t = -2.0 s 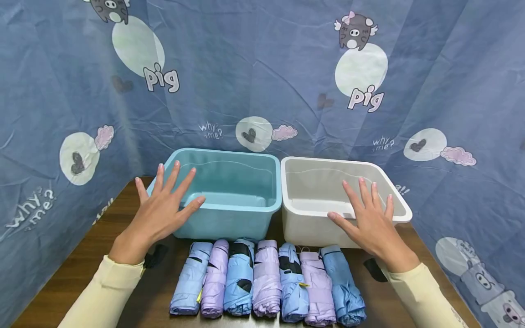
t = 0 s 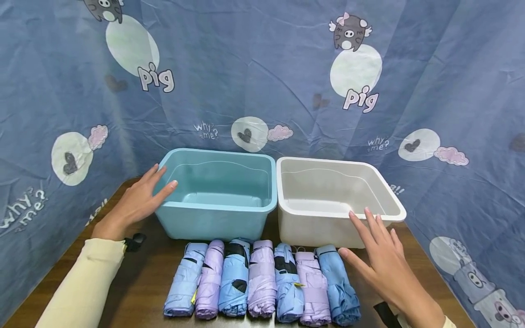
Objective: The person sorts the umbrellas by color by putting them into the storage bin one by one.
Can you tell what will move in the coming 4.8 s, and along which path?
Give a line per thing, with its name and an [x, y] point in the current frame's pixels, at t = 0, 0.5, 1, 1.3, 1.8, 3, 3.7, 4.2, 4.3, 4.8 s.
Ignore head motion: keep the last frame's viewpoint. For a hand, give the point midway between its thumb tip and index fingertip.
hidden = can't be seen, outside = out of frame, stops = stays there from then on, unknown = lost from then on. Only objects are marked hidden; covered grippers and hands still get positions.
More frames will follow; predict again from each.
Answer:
folded light blue umbrella: [338, 285] [338, 285] [338, 285] [338, 285] [338, 285] [338, 284] [339, 283] [343, 279] [342, 278] [336, 271]
right hand: [336, 231] [340, 236] [338, 239] [334, 244] [323, 256] [317, 269] [325, 269] [326, 262] [326, 262] [320, 253]

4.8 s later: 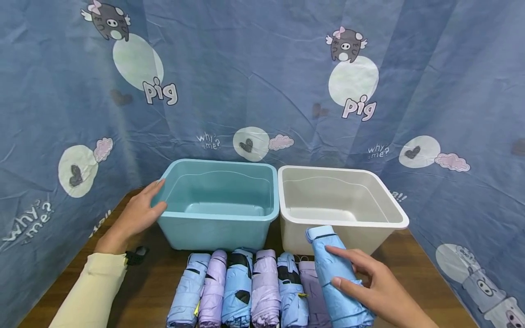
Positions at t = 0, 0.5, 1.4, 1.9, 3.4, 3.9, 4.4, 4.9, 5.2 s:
folded light blue umbrella: [338, 278] [316, 249] [265, 209] [243, 197] [196, 185] [197, 194] [198, 199] [195, 206] [195, 206]
right hand: [322, 260] [302, 233] [252, 195] [232, 183] [188, 172] [185, 186] [190, 195] [190, 188] [194, 187]

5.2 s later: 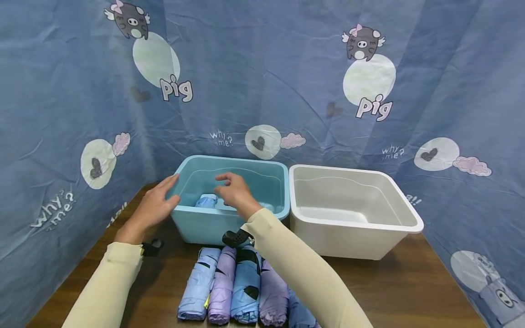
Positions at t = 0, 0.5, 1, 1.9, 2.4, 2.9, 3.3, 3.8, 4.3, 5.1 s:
right hand: [207, 183] [226, 189] [250, 195] [299, 242] [324, 263] [328, 273] [325, 281] [320, 286] [314, 287] [326, 277]

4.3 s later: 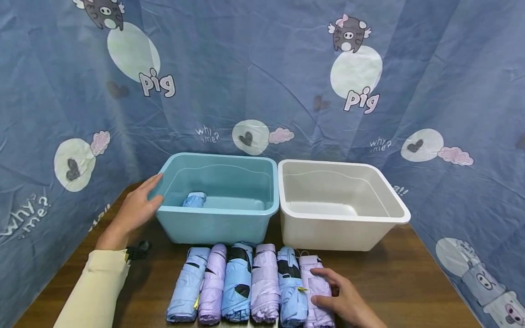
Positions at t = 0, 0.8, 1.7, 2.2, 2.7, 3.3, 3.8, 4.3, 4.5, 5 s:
folded lavender umbrella: [316, 291] [325, 283] [330, 265] [325, 205] [303, 180] [296, 187] [295, 194] [293, 200] [293, 206] [293, 206]
right hand: [304, 283] [316, 272] [324, 251] [318, 197] [299, 172] [288, 181] [285, 192] [287, 197] [286, 195] [288, 187]

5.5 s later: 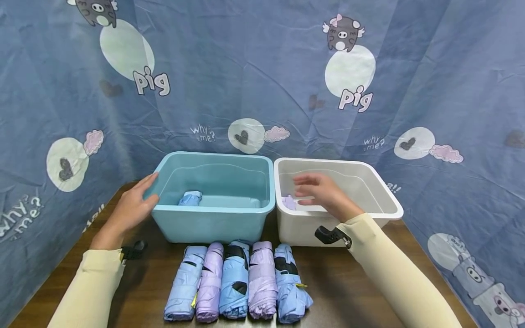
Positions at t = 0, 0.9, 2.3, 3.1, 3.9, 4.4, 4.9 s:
folded blue umbrella with black band: [290, 283] [290, 283] [289, 283] [296, 280] [294, 276] [295, 273] [296, 269]
right hand: [287, 184] [286, 229] [270, 266] [280, 261] [277, 257] [279, 254] [280, 250]

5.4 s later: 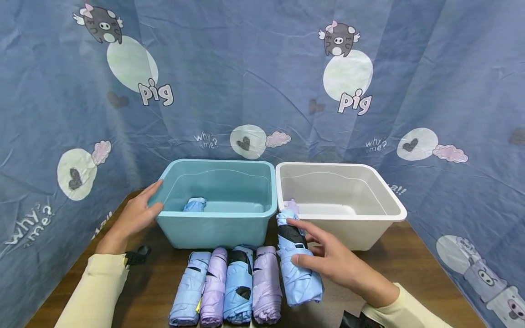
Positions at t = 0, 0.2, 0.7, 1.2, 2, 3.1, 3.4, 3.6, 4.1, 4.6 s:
folded blue umbrella with black band: [297, 258] [293, 244] [264, 213] [246, 189] [230, 179] [221, 190] [223, 194] [223, 195] [210, 206] [210, 206]
right hand: [281, 238] [277, 224] [254, 195] [239, 173] [223, 163] [213, 180] [212, 188] [211, 192] [211, 185] [211, 181]

